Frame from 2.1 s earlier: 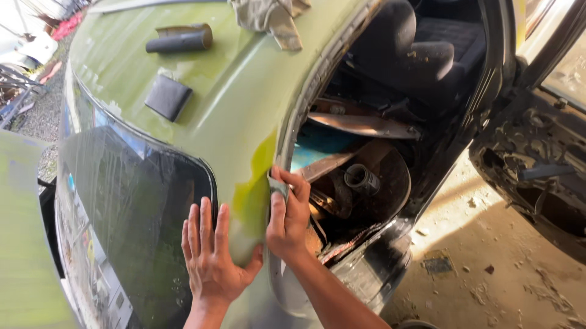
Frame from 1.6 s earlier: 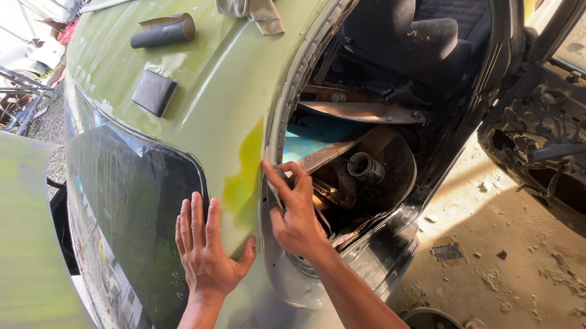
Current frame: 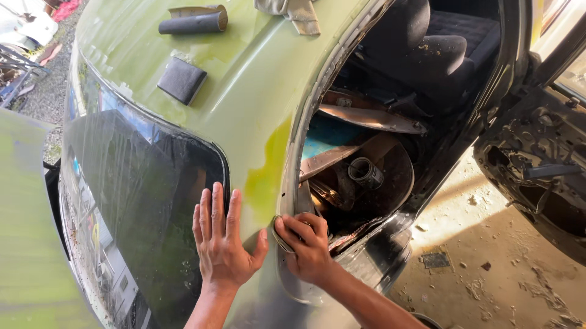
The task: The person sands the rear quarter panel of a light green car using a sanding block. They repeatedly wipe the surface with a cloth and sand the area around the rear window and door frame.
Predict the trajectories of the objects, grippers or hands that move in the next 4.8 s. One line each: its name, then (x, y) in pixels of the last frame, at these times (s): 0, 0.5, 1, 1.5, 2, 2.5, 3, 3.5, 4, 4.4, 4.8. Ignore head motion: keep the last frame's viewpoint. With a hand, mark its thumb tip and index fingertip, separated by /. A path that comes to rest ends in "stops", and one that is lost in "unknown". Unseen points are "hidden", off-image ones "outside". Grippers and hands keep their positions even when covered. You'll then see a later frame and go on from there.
dark sandpaper sanding pad: (282, 236) (288, 165) (284, 174) (279, 211) (284, 201) (343, 264) (389, 294) (399, 293) (378, 283) (304, 171) (295, 172)
left hand: (264, 234)/(237, 198) (263, 234)/(235, 197) (263, 233)/(237, 196) (264, 234)/(237, 197) (264, 235)/(238, 197) (303, 159)/(259, 147) (289, 181)/(265, 146) (290, 169)/(264, 147) (268, 180)/(260, 147) (263, 187)/(257, 153) (263, 191)/(252, 156)
right hand: (287, 245)/(278, 221) (288, 182)/(286, 162) (292, 188)/(284, 165) (288, 218)/(279, 197) (288, 212)/(282, 191) (345, 276)/(336, 257) (385, 300)/(381, 296) (396, 299)/(390, 301) (375, 280)/(368, 276) (300, 179)/(290, 188) (291, 179)/(282, 184)

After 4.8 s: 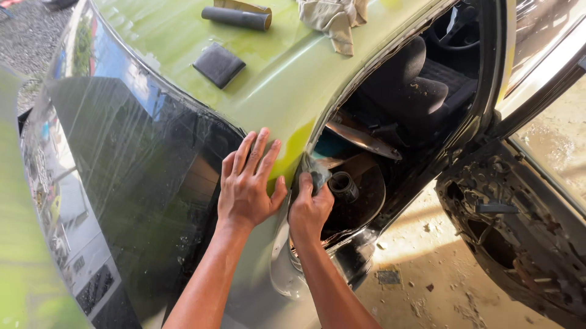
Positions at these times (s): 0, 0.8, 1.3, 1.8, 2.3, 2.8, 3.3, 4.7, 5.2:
dark sandpaper sanding pad: (314, 173) (312, 175) (310, 173) (312, 167) (314, 162) (371, 261) (390, 315) (305, 189) (314, 140)
left hand: (283, 185)/(281, 151) (280, 185)/(278, 150) (280, 186)/(277, 151) (279, 188)/(275, 153) (281, 185)/(279, 150) (317, 163)/(281, 153) (302, 192)/(289, 153) (275, 267)/(252, 237) (273, 269)/(251, 237)
right hand: (310, 178)/(300, 182) (304, 179)/(298, 179) (304, 179)/(300, 180) (305, 179)/(303, 178) (310, 171)/(307, 169) (369, 261)/(365, 258) (387, 318)/(382, 319) (301, 205)/(291, 190) (298, 167)/(295, 142)

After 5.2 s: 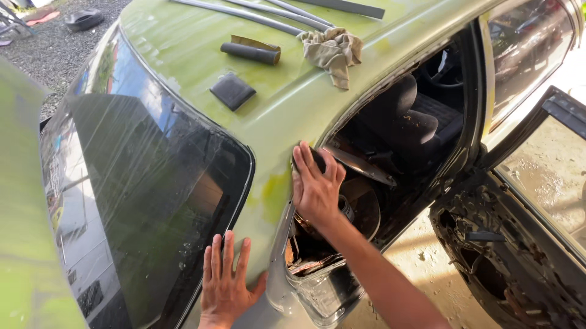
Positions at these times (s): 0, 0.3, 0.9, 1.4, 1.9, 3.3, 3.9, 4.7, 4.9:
dark sandpaper sanding pad: (309, 161) (289, 171) (275, 186) (285, 267) (254, 260) (250, 220) (250, 220) (248, 216) (248, 224)
left hand: (266, 279)/(248, 247) (266, 279)/(246, 246) (264, 279)/(246, 247) (262, 288)/(255, 267) (237, 280)/(240, 279) (226, 269)/(222, 260) stops
right hand: (295, 183)/(293, 162) (277, 195)/(268, 178) (265, 213)/(256, 194) (289, 265)/(281, 251) (244, 258)/(257, 243) (251, 197)/(258, 208) (251, 197)/(262, 203) (249, 196)/(258, 205) (251, 201)/(258, 210)

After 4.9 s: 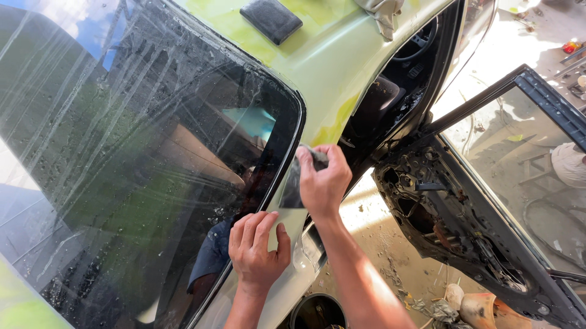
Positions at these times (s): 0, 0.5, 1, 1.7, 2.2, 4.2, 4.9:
dark sandpaper sanding pad: (300, 177) (307, 156) (294, 189) (303, 166) (305, 168) (378, 265) (372, 190)
left hand: (279, 229)/(278, 220) (280, 229)/(278, 220) (279, 228)/(278, 219) (280, 229)/(277, 221) (280, 229)/(278, 219) (353, 177)/(331, 132) (286, 259)/(246, 244)
right hand: (303, 152)/(312, 162) (310, 134)/(317, 146) (296, 164)/(303, 174) (306, 143)/(312, 155) (307, 148)/(314, 160) (385, 264)/(378, 268) (369, 200)/(364, 185)

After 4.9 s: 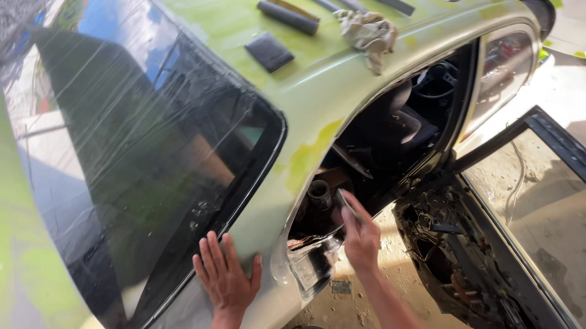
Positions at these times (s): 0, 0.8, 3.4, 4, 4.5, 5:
dark sandpaper sanding pad: (349, 208) (292, 173) (368, 304) (325, 197) (325, 170) (344, 216)
left hand: (261, 261)/(227, 239) (258, 260)/(226, 242) (299, 244)/(277, 224) (255, 250)/(220, 227) (259, 248)/(218, 221) (259, 245)/(219, 221)
right hand: (344, 217)/(342, 203) (292, 200)/(268, 196) (358, 310)/(377, 302) (313, 227)/(306, 202) (316, 204)/(304, 181) (350, 220)/(350, 218)

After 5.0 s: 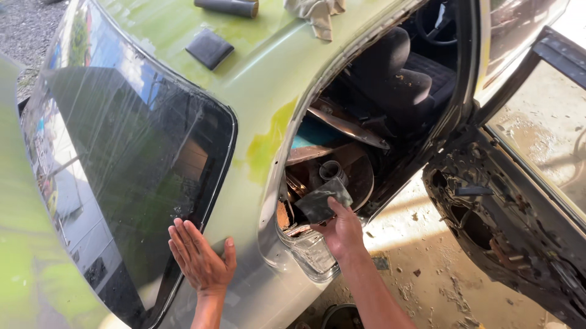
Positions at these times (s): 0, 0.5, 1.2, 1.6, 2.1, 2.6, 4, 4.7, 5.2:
dark sandpaper sanding pad: (324, 201) (313, 185) (295, 145) stops
left hand: (230, 244)/(186, 227) (231, 243)/(188, 226) (246, 204)/(210, 173) stops
right hand: (330, 204)/(333, 202) (315, 184)/(303, 174) (292, 152)/(282, 158) (289, 159)/(283, 159) (289, 159)/(288, 148) (287, 160)/(276, 157) (293, 160)/(284, 163) (286, 158)/(283, 144) (289, 161)/(282, 153)

